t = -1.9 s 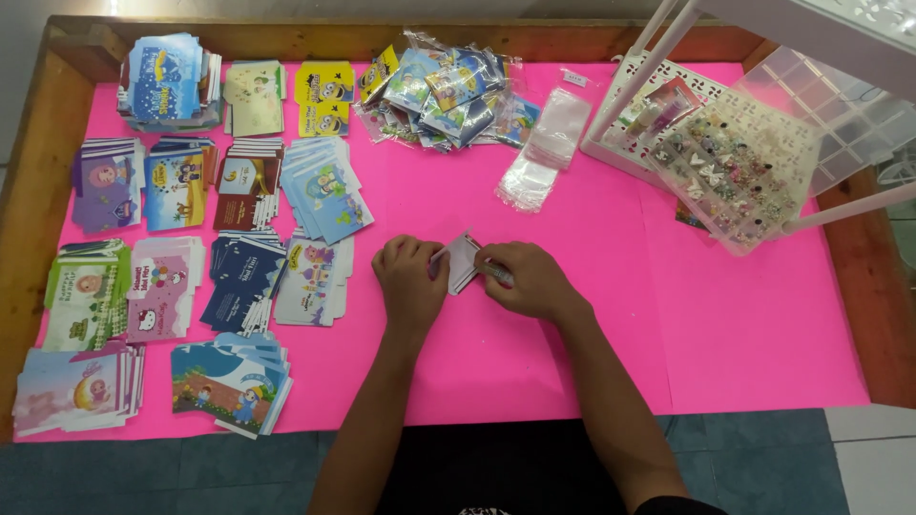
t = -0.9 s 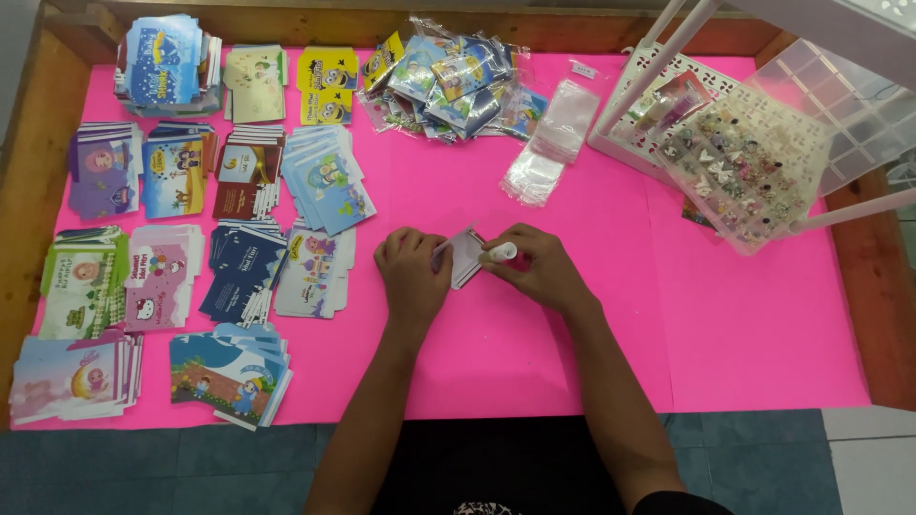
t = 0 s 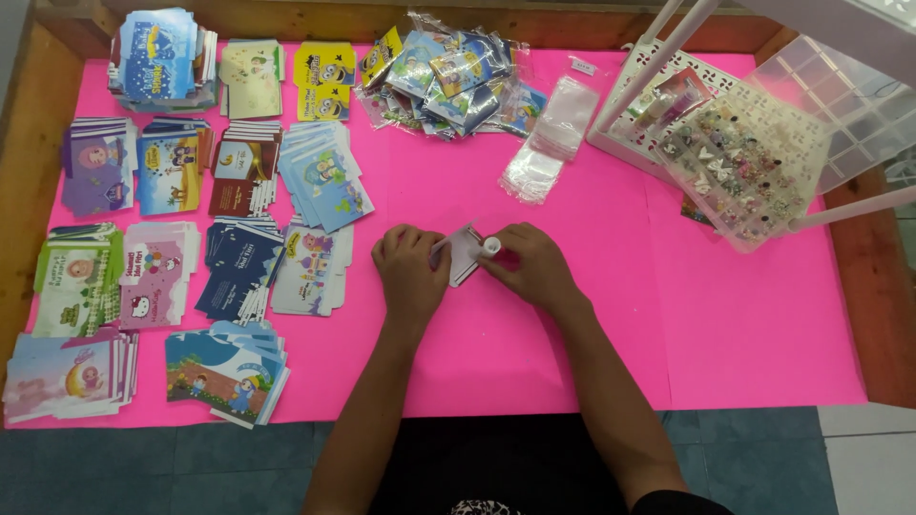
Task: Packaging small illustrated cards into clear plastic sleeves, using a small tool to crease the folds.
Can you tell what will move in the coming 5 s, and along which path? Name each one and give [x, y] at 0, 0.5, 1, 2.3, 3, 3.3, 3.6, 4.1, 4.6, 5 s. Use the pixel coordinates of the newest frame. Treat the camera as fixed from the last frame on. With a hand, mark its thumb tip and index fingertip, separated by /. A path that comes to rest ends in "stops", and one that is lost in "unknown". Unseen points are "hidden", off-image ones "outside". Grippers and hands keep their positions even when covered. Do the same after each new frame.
small green and white glue stick: [488, 248] [524, 227] [483, 226] [637, 191] [613, 198] stops
left hand: [446, 245]/[445, 242] [449, 248]/[447, 243] [449, 246]/[444, 243] [456, 269]/[476, 265] [452, 266]/[477, 255] [448, 266]/[465, 241] [452, 268]/[476, 252] [455, 258]/[462, 251] [458, 260]/[461, 259] [454, 252]/[455, 255]
right hand: [480, 265]/[485, 249] [505, 245]/[508, 227] [471, 243]/[480, 227] [628, 198]/[646, 188] [603, 213]/[613, 200] [611, 215]/[656, 189] [521, 218]/[524, 203] [479, 251]/[486, 240] [480, 239]/[491, 220] [490, 230]/[495, 219]

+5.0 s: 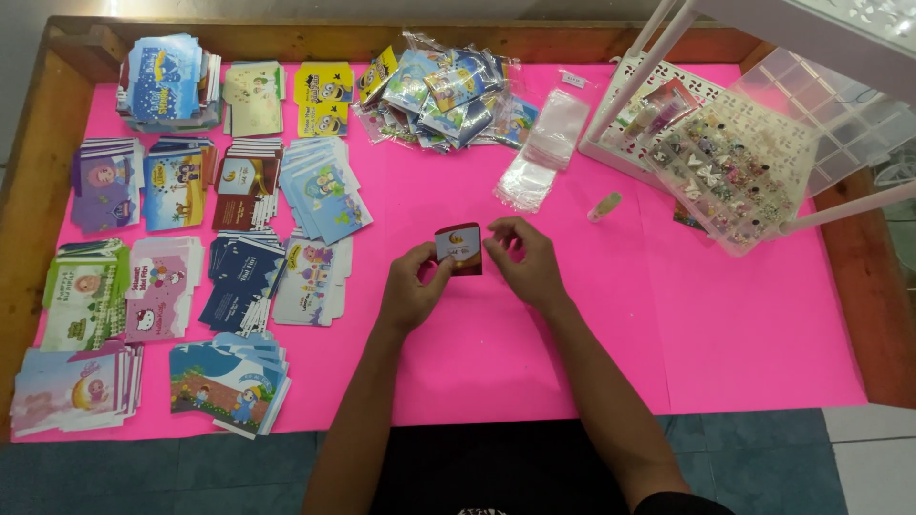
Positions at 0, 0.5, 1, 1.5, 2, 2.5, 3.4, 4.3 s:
maroon illustrated card envelope: [459, 249] [460, 250] [473, 278] [480, 273] [479, 276] [485, 262] [484, 245] [480, 264]
clear plastic sleeve: hidden [523, 184] [477, 236] [464, 237] [456, 249] [457, 248] [472, 285] [475, 290]
left hand: [450, 264]/[452, 267] [451, 263]/[452, 268] [469, 280]/[470, 278] [453, 261]/[457, 260] [455, 270]/[454, 279] [453, 262]/[455, 262] [465, 274]/[469, 277] [462, 277]/[463, 283]
right hand: [486, 242]/[491, 231] [520, 214]/[522, 211] [506, 234]/[486, 235] [477, 269]/[480, 270] [486, 272]/[489, 275] [492, 258]/[510, 264] [491, 249]/[493, 250] [495, 251]/[494, 236]

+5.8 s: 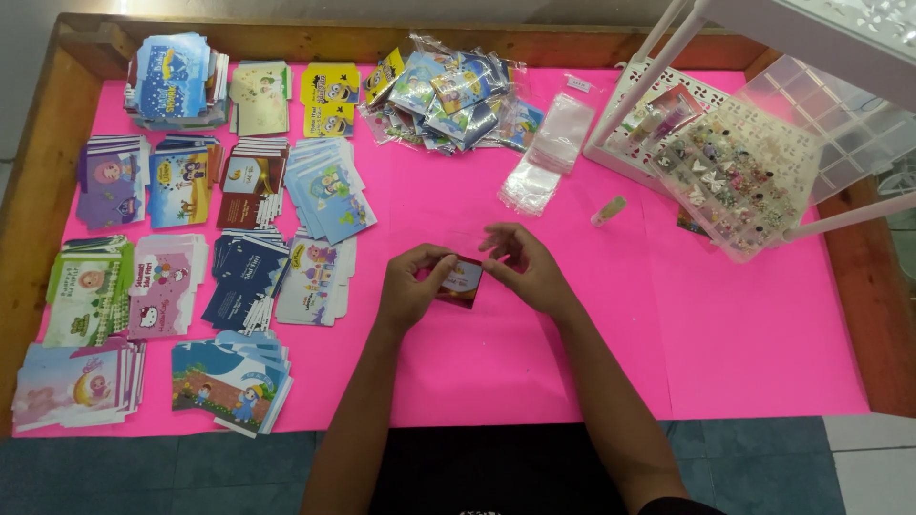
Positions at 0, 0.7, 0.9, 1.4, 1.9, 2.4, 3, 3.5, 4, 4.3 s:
maroon illustrated card envelope: [459, 280] [458, 266] [460, 220] [437, 38] stops
clear plastic sleeve: [461, 270] [459, 262] [465, 213] [441, 37] stops
blue and yellow illustrated card envelope: [179, 189] [179, 189] [179, 189] [179, 189] [179, 189] [179, 189] [179, 189] [184, 188] [182, 187] [209, 136]
left hand: [454, 262]/[460, 260] [442, 253]/[442, 253] [411, 237]/[422, 232] [416, 235]/[429, 237] [435, 244]/[441, 247] [337, 220]/[326, 204] [269, 213]/[258, 214] [209, 218]/[197, 211] [203, 205]/[194, 210] [219, 159]/[208, 169]
right hand: [483, 267]/[485, 227] [480, 261]/[483, 265] [485, 217]/[486, 223] [456, 59]/[454, 70] [482, 252]/[473, 243] [478, 265]/[470, 259] [480, 266]/[470, 260] [481, 263]/[471, 257] [481, 265]/[472, 254] [485, 258]/[474, 250]

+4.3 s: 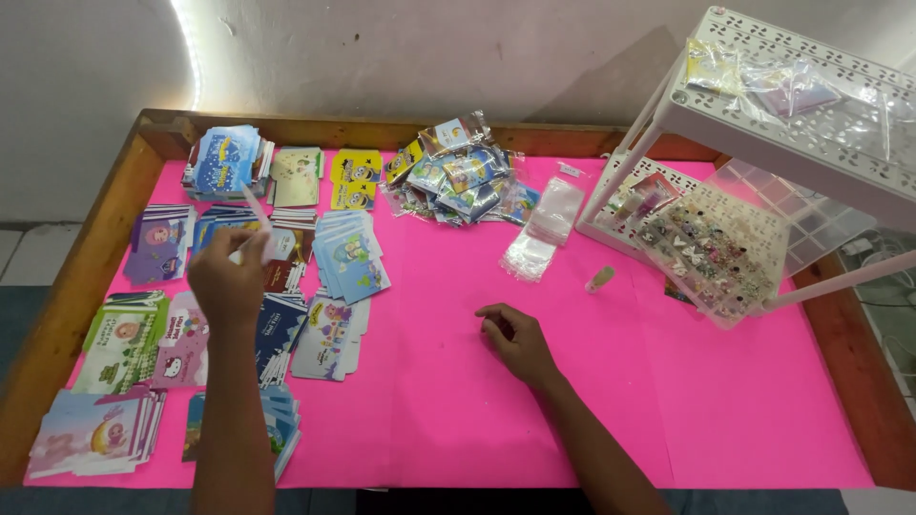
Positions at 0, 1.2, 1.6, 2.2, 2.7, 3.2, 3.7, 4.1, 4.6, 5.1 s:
blue and yellow illustrated card envelope: [255, 212] [478, 300] [479, 304] [477, 304] [477, 304] [478, 306] [477, 305] [475, 306] [466, 307] [489, 319]
left hand: [260, 230]/[250, 238] [480, 341]/[477, 334] [476, 339]/[473, 334] [474, 337]/[473, 334] [460, 334]/[462, 330] [491, 335]/[472, 314] [453, 331]/[463, 319] [485, 338]/[468, 317] [467, 346]/[473, 326] [454, 339]/[460, 341]
right hand: [486, 325]/[476, 317] [484, 343]/[490, 319] [493, 340]/[496, 333] [484, 338]/[489, 332] [505, 337]/[504, 320] [498, 338]/[500, 322] [499, 335]/[500, 321] [496, 340]/[494, 321] [504, 339]/[486, 317] [488, 351]/[483, 325]

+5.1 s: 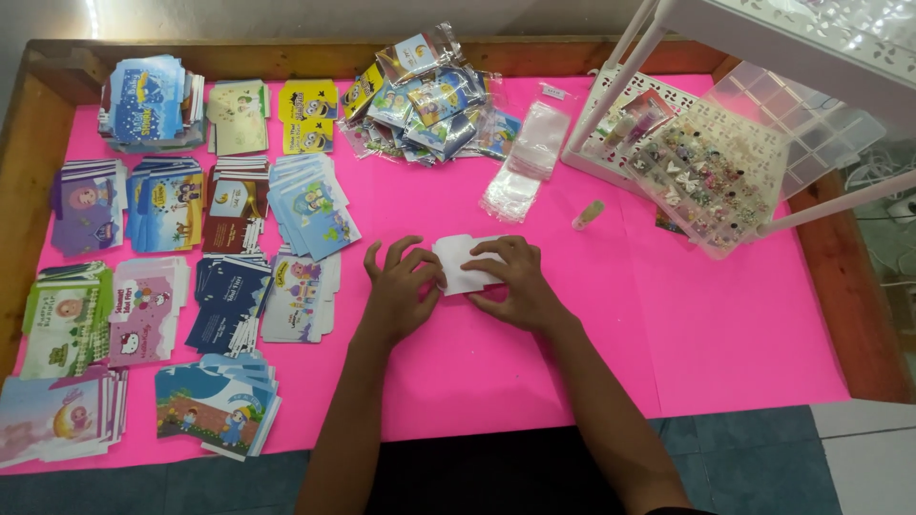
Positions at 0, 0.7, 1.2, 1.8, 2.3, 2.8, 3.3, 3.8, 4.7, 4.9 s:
left hand: [434, 286]/[441, 288] [452, 292]/[443, 293] [453, 281]/[443, 264] [474, 285]/[436, 233] [441, 283]/[429, 240] [440, 284]/[431, 247] [454, 283]/[440, 264] [455, 280]/[448, 270] stops
right hand: [471, 297]/[464, 270] [467, 292]/[472, 289] [464, 285]/[467, 274] [476, 284]/[476, 267] [471, 283]/[473, 266] [487, 284]/[479, 265] [487, 277]/[473, 262] [488, 261]/[499, 239] [471, 280]/[467, 261] [462, 287]/[459, 263]

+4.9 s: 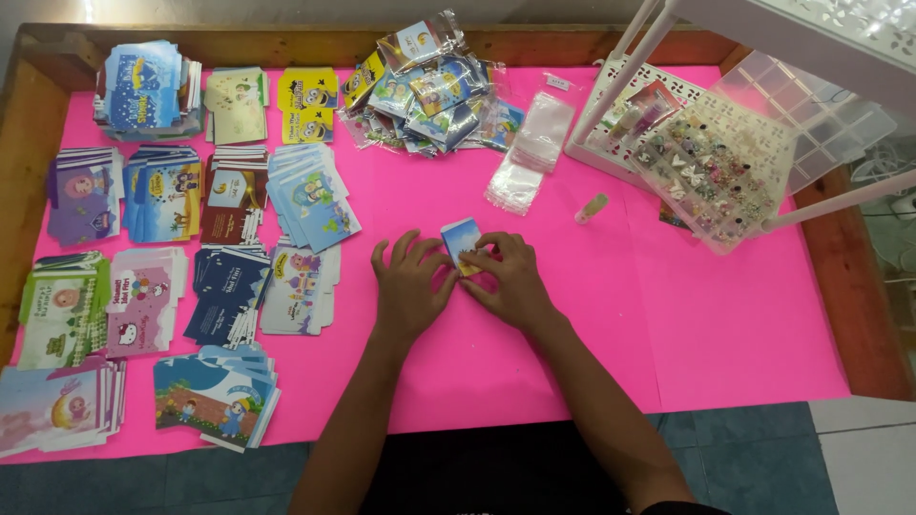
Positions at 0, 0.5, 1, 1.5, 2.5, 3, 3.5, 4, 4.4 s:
left hand: [456, 271]/[448, 266] [454, 274]/[451, 270] [453, 275]/[452, 270] [456, 265]/[449, 255] [465, 265]/[449, 256] [463, 267]/[449, 256] [456, 271]/[449, 246] [462, 275]/[446, 251] [451, 262]/[448, 259]
right hand: [464, 283]/[461, 259] [465, 283]/[457, 257] [462, 283]/[453, 261] [463, 281]/[453, 257] [494, 260]/[496, 257] [493, 259]/[489, 245] [501, 257]/[477, 221] [509, 262]/[501, 238] [467, 277]/[470, 258]

